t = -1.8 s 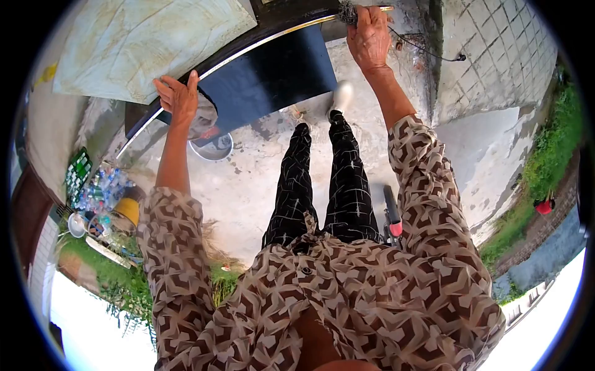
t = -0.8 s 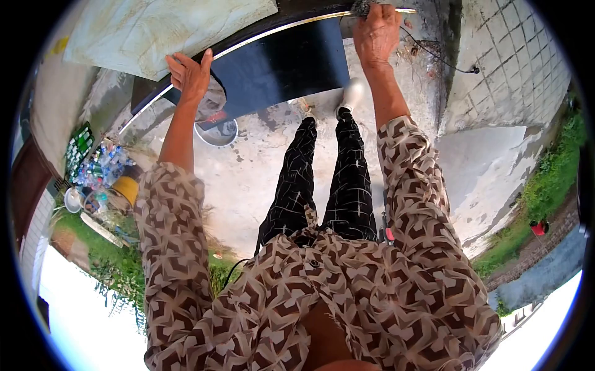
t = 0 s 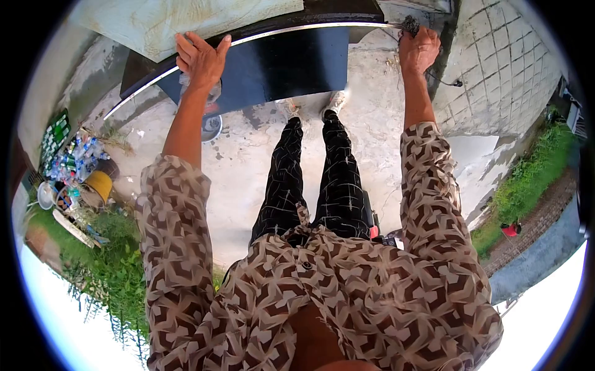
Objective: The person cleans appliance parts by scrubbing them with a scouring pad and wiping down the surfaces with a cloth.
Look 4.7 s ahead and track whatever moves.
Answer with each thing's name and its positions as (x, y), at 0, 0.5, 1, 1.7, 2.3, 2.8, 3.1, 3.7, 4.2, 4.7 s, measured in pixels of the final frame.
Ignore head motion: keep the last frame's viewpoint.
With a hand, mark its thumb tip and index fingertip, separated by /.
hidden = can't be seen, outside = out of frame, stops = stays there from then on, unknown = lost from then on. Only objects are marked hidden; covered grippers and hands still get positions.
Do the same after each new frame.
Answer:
steel wool scouring pad: (410, 26) (403, 22) (362, 15) (324, 11) (344, 11) (345, 11) (280, 21) (311, 21) (254, 32) (271, 26)
left hand: (233, 39)/(186, 34) (234, 37)/(189, 32) (233, 41)/(193, 32) (193, 50)/(161, 46) (163, 64)/(157, 89) (171, 62)/(176, 68) (176, 67)/(175, 74) (164, 78)/(165, 82) (168, 76)/(166, 83) (166, 82)/(165, 89)
right hand: (405, 32)/(413, 31) (398, 29)/(405, 28) (372, 21)/(357, 9) (334, 8)/(319, 6) (355, 9)/(340, 6) (352, 11)/(334, 6) (284, 18)/(278, 17) (323, 18)/(306, 14) (263, 26)/(262, 27) (284, 27)/(270, 24)

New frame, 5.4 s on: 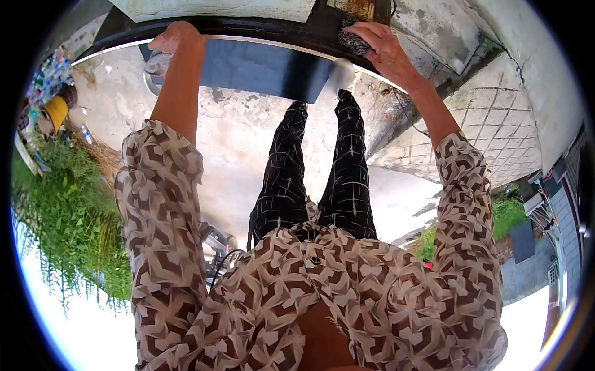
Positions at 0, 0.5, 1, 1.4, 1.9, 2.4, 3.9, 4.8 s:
steel wool scouring pad: (354, 39) (345, 22) (318, 7) (312, 2) hidden hidden (305, 49) (341, 68)
left hand: (163, 32)/(156, 39) (153, 41)/(150, 47) (148, 76)/(142, 76) (134, 63)/(138, 64) (136, 66)/(133, 70) (130, 66)/(127, 70) (154, 72)/(145, 70) (134, 58)/(137, 61)
right hand: (367, 47)/(348, 28) (358, 22)/(338, 6) (338, 15)/(318, 4) (322, 10)/outside (308, 1)/outside outside (325, 55)/(300, 43) (357, 73)/(333, 67)

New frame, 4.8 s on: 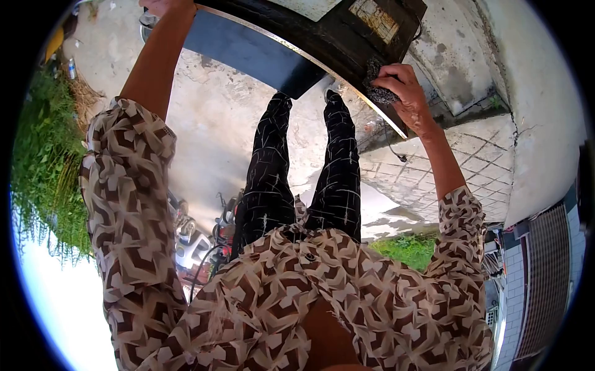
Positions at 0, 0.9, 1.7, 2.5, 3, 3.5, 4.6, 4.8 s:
steel wool scouring pad: (379, 85) (392, 97) (315, 42) (345, 60) (366, 77) (382, 95) (384, 95) (340, 57)
left hand: outside outside outside outside outside outside (184, 5)/(173, 4) (178, 2)/(168, 2)
right hand: (390, 95)/(374, 82) (399, 103)/(384, 90) (334, 47)/(311, 32) (354, 72)/(342, 49) (372, 86)/(361, 63) (387, 96)/(372, 79) (391, 102)/(380, 86) (352, 65)/(341, 48)

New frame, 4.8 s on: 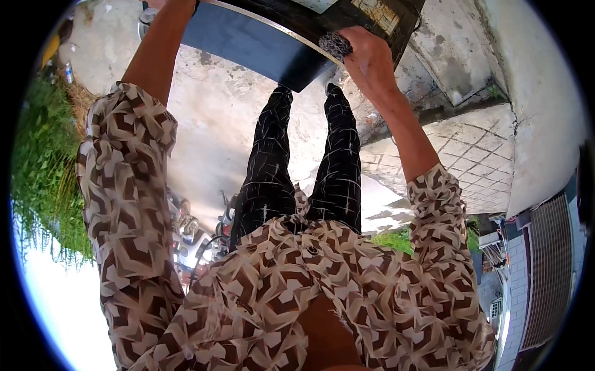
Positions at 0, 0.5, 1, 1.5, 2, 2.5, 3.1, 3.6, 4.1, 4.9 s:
steel wool scouring pad: (335, 45) (397, 101) (364, 61) (324, 27) (327, 3) (324, 1) outside outside outside outside
left hand: (173, 0)/(163, 0) outside (159, 4)/(149, 5) outside outside outside outside outside outside outside
right hand: (347, 52)/(335, 35) (406, 102)/(394, 86) (365, 71)/(361, 38) (335, 40)/(321, 1) (352, 18)/outside outside (339, 7)/outside outside outside unknown

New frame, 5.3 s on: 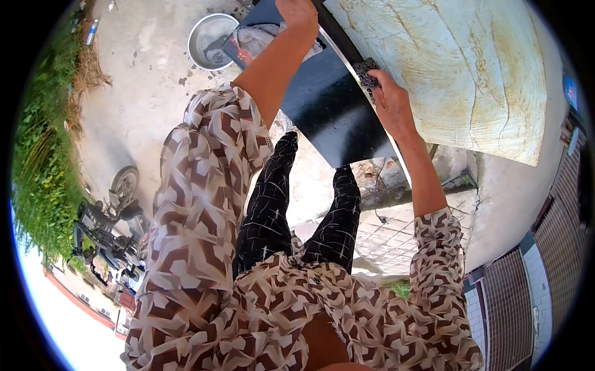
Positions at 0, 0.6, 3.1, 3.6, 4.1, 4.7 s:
steel wool scouring pad: (367, 73) (365, 48) hidden (425, 179) (432, 191) (418, 169)
right hand: (370, 79)/(365, 64) (366, 56)/(363, 40) unknown

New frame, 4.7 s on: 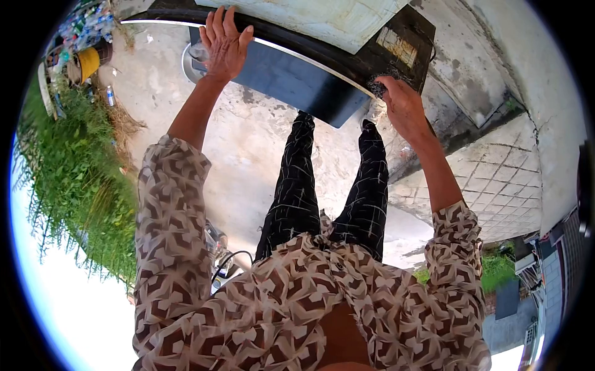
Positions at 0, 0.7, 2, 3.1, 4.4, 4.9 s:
steel wool scouring pad: (382, 85) (404, 104) (421, 121) (394, 91) (327, 35) (326, 35)
left hand: (252, 30)/(233, 7) (254, 31)/(228, 8) (286, 32)/(256, 9) (231, 28)/(206, 11) (229, 32)/(214, 19) (228, 33)/(216, 22)
right hand: (385, 92)/(377, 79) (409, 112)/(403, 99) (426, 131)/(420, 117) (397, 91)/(391, 84) (336, 44)/(321, 34) (330, 50)/(318, 35)

